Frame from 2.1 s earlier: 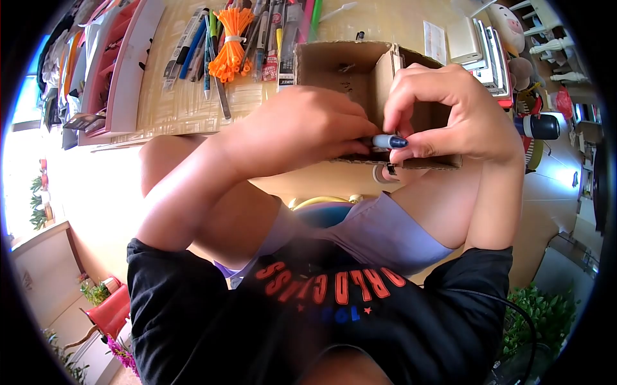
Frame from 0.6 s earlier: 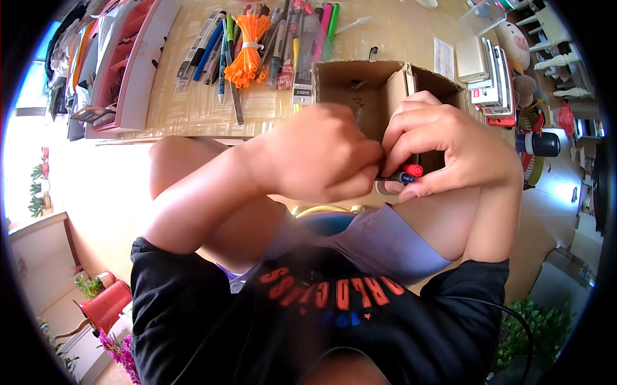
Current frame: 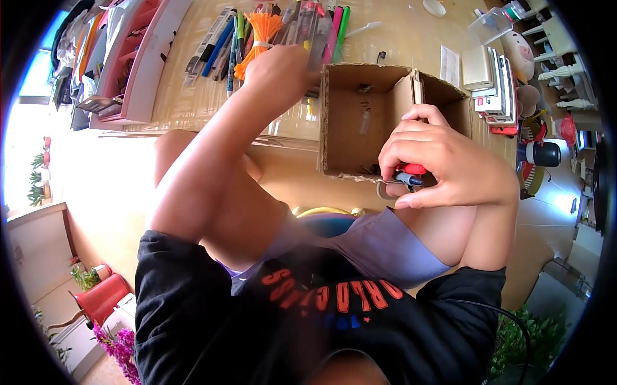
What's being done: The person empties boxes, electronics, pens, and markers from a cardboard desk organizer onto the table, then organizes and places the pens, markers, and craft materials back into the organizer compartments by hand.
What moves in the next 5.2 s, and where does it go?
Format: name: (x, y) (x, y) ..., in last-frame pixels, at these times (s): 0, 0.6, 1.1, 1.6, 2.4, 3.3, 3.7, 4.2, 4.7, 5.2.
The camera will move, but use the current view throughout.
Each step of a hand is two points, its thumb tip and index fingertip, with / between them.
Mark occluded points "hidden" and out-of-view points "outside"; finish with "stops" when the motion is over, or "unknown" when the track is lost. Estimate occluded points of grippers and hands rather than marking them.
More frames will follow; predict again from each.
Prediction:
gray pen with dark blue cap: (406, 178) (396, 173) (358, 167) (358, 167) (394, 173) (389, 171) (394, 174) (392, 169) (396, 152) (397, 167)
red capped pen: (413, 168) (406, 165) (385, 164) (404, 153) (415, 175) (388, 165) (408, 172) (411, 167) (392, 161) (411, 162)
clear plastic ruler: (317, 43) (321, 35) (323, 33) (337, 35) (337, 35) (329, 37) (329, 31) (340, 18) (380, 72) (387, 73)
left hand: (311, 75)/(292, 75) (316, 41)/(288, 44) (322, 46)/(294, 50) (346, 103)/(316, 90) (370, 177)/(384, 165) (317, 45)/(290, 49) (329, 53)/(301, 44) (330, 38)/(311, 38) (355, 84)/(349, 74) (355, 79)/(344, 75)
right hand: (402, 206)/(395, 176) (397, 209)/(375, 159) (408, 179)/(399, 154) (402, 175)/(388, 157) (410, 173)/(404, 156) (408, 193)/(405, 176) (413, 208)/(406, 179) (412, 192)/(407, 170) (417, 161)/(409, 144) (411, 182)/(401, 160)

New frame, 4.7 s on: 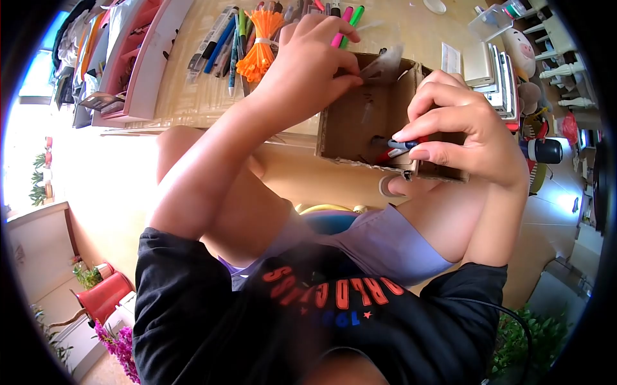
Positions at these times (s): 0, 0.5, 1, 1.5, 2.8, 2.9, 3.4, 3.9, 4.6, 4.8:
gray pen with dark blue cap: (397, 144) (398, 158) (399, 155) (399, 162) (400, 158) (400, 158) (399, 158) (399, 149) (406, 163) (406, 163)
red capped pen: (393, 154) (413, 154) (414, 153) (410, 160) (413, 155) (414, 154) (412, 154) (410, 142) (416, 160) (418, 160)
clear plastic ruler: (381, 65) (388, 67) (386, 66) (392, 69) (388, 68) (388, 65) (392, 64) (395, 63) (393, 64) (390, 71)
left hand: (356, 78)/(350, 69) (357, 75)/(345, 71) (368, 67)/(378, 34) (379, 70)/(401, 52) (398, 62)/(418, 45) (398, 61)/(413, 43) (403, 60)/(422, 36) (373, 71)/(382, 43) (371, 68)/(376, 50) (354, 40)/(360, 26)
right hand: (418, 153)/(411, 137) (413, 174)/(403, 153) (416, 170)/(408, 151) (413, 175)/(402, 159) (412, 170)/(399, 154) (413, 170)/(400, 154) (409, 170)/(399, 153) (410, 159)/(399, 144) (424, 184)/(412, 163) (424, 181)/(413, 163)

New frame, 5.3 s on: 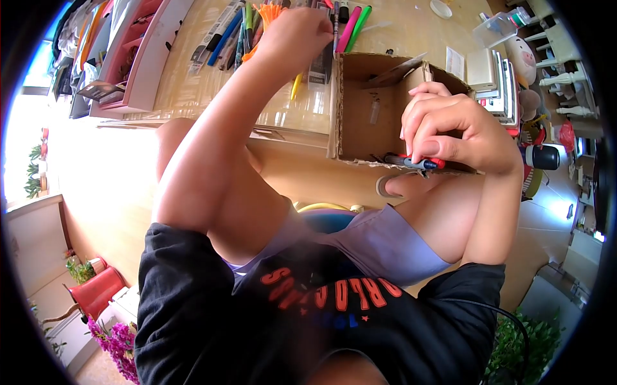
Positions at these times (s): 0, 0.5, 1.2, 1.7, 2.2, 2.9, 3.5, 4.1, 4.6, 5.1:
pink marker: (349, 28) (354, 24) (357, 26) (363, 24) (377, 8) (403, 40) (423, 103) (431, 135) (431, 143) (432, 145)
green marker: (359, 28) (359, 28) (374, 32) (373, 30) (417, 18) (392, 47) (403, 112) (408, 124) (418, 152) (413, 152)
left hand: (329, 36)/(321, 30) (344, 49)/(333, 42) (358, 55)/(336, 42) (353, 43)/(335, 32) (365, 21)/(360, 19) outside (393, 110)/(404, 85) (396, 139)/(411, 110) (384, 149)/(402, 136) (380, 152)/(400, 140)
right hand: (425, 156)/(426, 159) (415, 123)/(419, 137) (420, 109)/(418, 127) (422, 118)/(426, 136) (491, 49)/(467, 29) (429, 79)/(425, 62) (425, 112)/(424, 65) (438, 146)/(439, 134) (444, 154)/(439, 143) (442, 158)/(438, 143)

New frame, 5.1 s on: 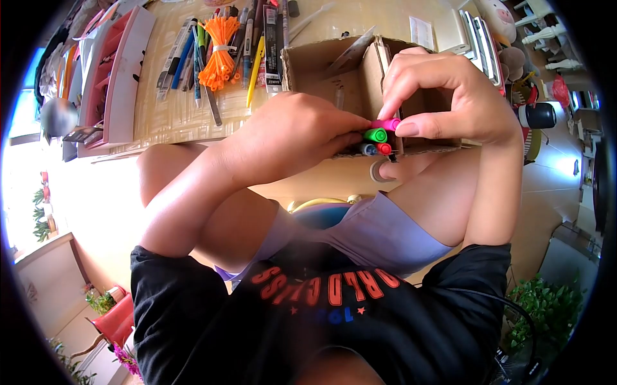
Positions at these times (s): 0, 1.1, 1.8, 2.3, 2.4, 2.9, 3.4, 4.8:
gray pen with dark blue cap: (366, 149) (382, 148) (384, 149) (384, 148) (384, 150) (382, 151) (377, 151) (382, 152)
red capped pen: (384, 148) (401, 144) (405, 148) stops
pink marker: (387, 125) (398, 130) (402, 133) (404, 136) (405, 137) (404, 136) (402, 136) hidden
green marker: (374, 136) (376, 135) (384, 138) (377, 137) (381, 139) (386, 141) (377, 140) (372, 142)
pen refill packet: (271, 43) (271, 43) (271, 43) (271, 43) (271, 43) (271, 43) (271, 43) (304, 42)
left hand: (341, 143)/(362, 125) (353, 148)/(356, 134) (361, 146)/(355, 134) (355, 144)/(358, 131) (357, 145)/(357, 133) (350, 139)/(355, 132) (254, 35)/(244, 37) (273, 25)/(293, 27)
right hand: (402, 137)/(395, 122) (409, 145)/(392, 125) (404, 143)/(395, 134) (398, 138)/(390, 131) (398, 132)/(389, 127) (400, 168)/(385, 138) (399, 167)/(388, 141) (387, 140)/(386, 132)

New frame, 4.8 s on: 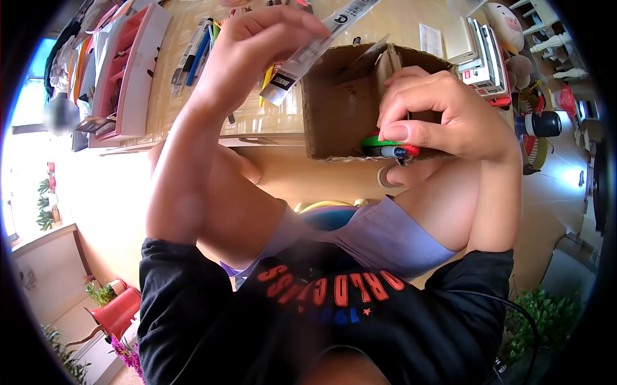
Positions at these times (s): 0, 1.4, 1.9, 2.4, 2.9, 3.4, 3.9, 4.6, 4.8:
green marker: (381, 142) (391, 140) (368, 138) (387, 139) stops
pen refill packet: (318, 45) (265, 8) (282, 49) (361, 92) (394, 135) (385, 164) (395, 159) (301, 47) (310, 44)
left hand: (289, 28)/(308, 31) (260, 6)/outside (256, 11)/outside (343, 124)/(358, 91) (361, 132)/(367, 121) (354, 149)/(359, 135) (358, 148)/(361, 130) (275, 25)/(306, 3) (288, 43)/(322, 22)
right hand: (395, 140)/(394, 134) (405, 174)/(379, 147) (401, 153)/(392, 148) (400, 111)/(397, 128) (390, 109)/(392, 118) (391, 122)/(383, 125) (384, 120)/(376, 123) (431, 41)/(381, 83) (420, 37)/(383, 44)

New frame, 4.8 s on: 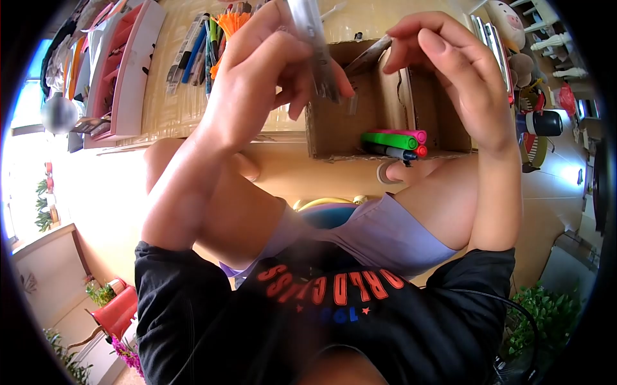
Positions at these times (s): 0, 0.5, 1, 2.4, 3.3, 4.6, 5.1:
gray pen with dark blue cap: (393, 152) (393, 152) (393, 152) (393, 152) (393, 152) (407, 147) (415, 142)
red capped pen: (419, 151) (419, 151) (419, 151) (419, 151) (419, 151) (420, 148) (424, 136)
pen refill packet: (313, 38) (294, 21) (375, 37) (399, 130) (455, 105) (471, 101) (442, 104)
left hand: (289, 37)/(325, 16) (331, 44)/(324, 59) (277, 16)/(282, 9) (361, 137)/(369, 125) (365, 141)/(383, 106) (386, 164)/(390, 137) (385, 89)/(386, 76)
right hand: (430, 35)/(390, 40) (392, 64)/(378, 28) (483, 29)/(456, 6) (418, 107)/(415, 111) (562, 72)/(520, 57) (556, 100)/(530, 82) (482, 79)/(463, 83)

